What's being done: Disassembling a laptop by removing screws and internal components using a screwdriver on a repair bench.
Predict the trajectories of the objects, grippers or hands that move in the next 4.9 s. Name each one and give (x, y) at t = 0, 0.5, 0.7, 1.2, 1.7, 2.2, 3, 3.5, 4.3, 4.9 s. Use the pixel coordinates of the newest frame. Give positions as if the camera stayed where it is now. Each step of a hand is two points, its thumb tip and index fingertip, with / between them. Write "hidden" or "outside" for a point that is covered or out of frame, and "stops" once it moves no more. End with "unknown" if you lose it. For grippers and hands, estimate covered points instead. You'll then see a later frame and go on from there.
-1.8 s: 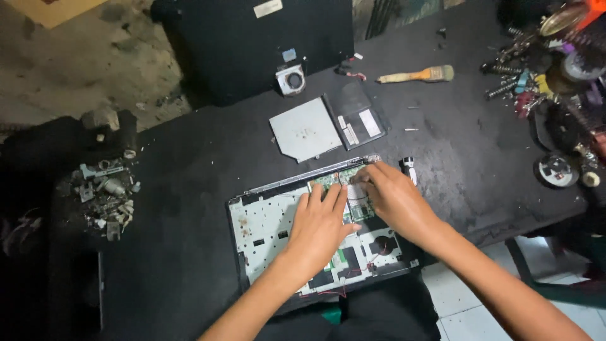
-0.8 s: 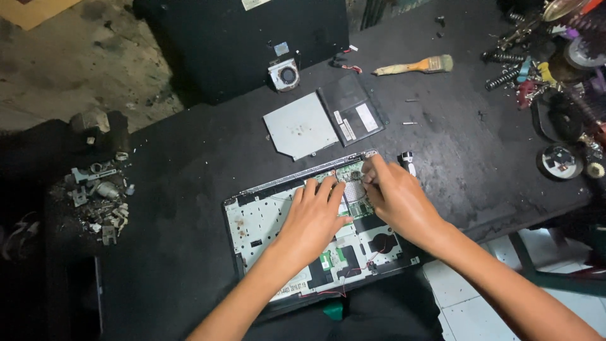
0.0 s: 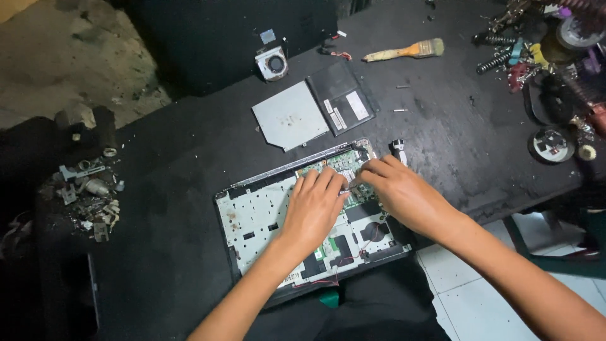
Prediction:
left hand: (346, 195)/(342, 190) (348, 193)/(345, 192) (350, 194)/(345, 192) (348, 195)/(345, 192) (350, 195)/(346, 192) (321, 232)/(323, 224) (260, 245)/(261, 240) stops
right hand: (385, 189)/(365, 183) (388, 190)/(364, 187) (389, 190)/(365, 187) (391, 191)/(364, 188) (387, 189)/(366, 187) (426, 248)/(410, 234) (382, 191)/(366, 184) (397, 188)/(363, 186) (403, 199)/(360, 190) (392, 211)/(361, 189)

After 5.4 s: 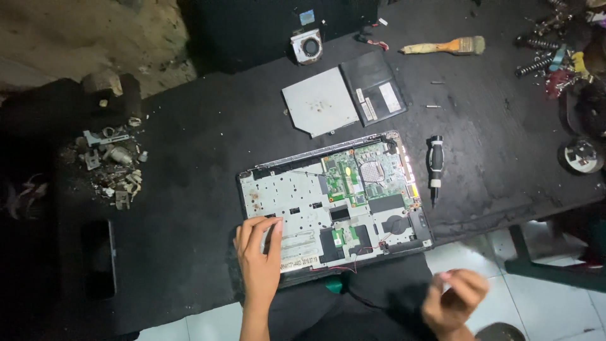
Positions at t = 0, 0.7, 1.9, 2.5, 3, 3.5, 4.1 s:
flat black laptop battery: (373, 88) (373, 88) (373, 88) (418, 78) (358, 334) (293, 271) (289, 237)
left hand: (280, 228)/(281, 223) (286, 230)/(286, 223) (280, 230)/(282, 225) (280, 233)/(282, 227) (304, 308)/(334, 285) (282, 285)/(265, 286) (223, 295)/(226, 286)
right hand: (440, 275)/(449, 279) (390, 270)/(387, 267) (368, 86)/(409, 60) (422, 59)/(438, 63) outside (308, 269)/(302, 233) (289, 225)/(277, 210)

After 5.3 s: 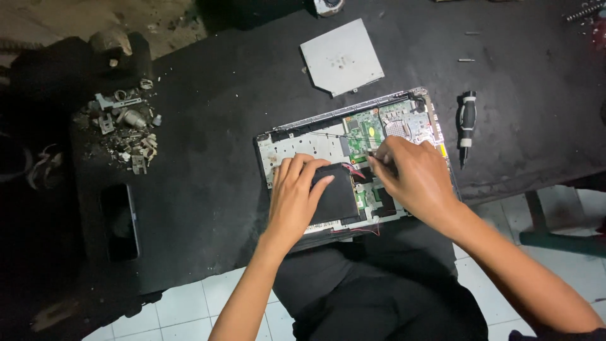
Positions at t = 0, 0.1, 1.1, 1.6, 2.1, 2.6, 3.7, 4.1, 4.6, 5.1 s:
left hand: (332, 179)/(328, 167) (332, 179)/(328, 168) (350, 172)/(349, 161) (349, 173)/(349, 163) (350, 173)/(350, 163) (351, 175)/(351, 164) (350, 176)/(352, 164) (350, 176)/(353, 165) (347, 168)/(353, 164) (354, 162)/(355, 158)
right hand: (373, 163)/(380, 160) (374, 163)/(376, 156) (367, 169)/(366, 162) (366, 167)/(364, 164) (365, 166)/(362, 162) (367, 166)/(370, 163) (366, 175)/(368, 166) (363, 168)/(366, 165) (362, 165)/(367, 162) (382, 160)/(377, 158)

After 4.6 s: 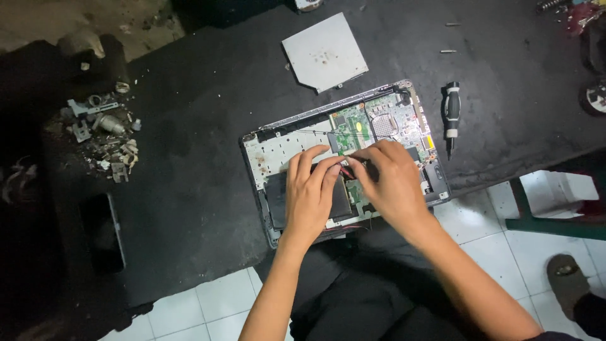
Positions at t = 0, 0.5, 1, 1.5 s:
right hand: (352, 162)/(356, 158) (371, 155)/(366, 154) stops

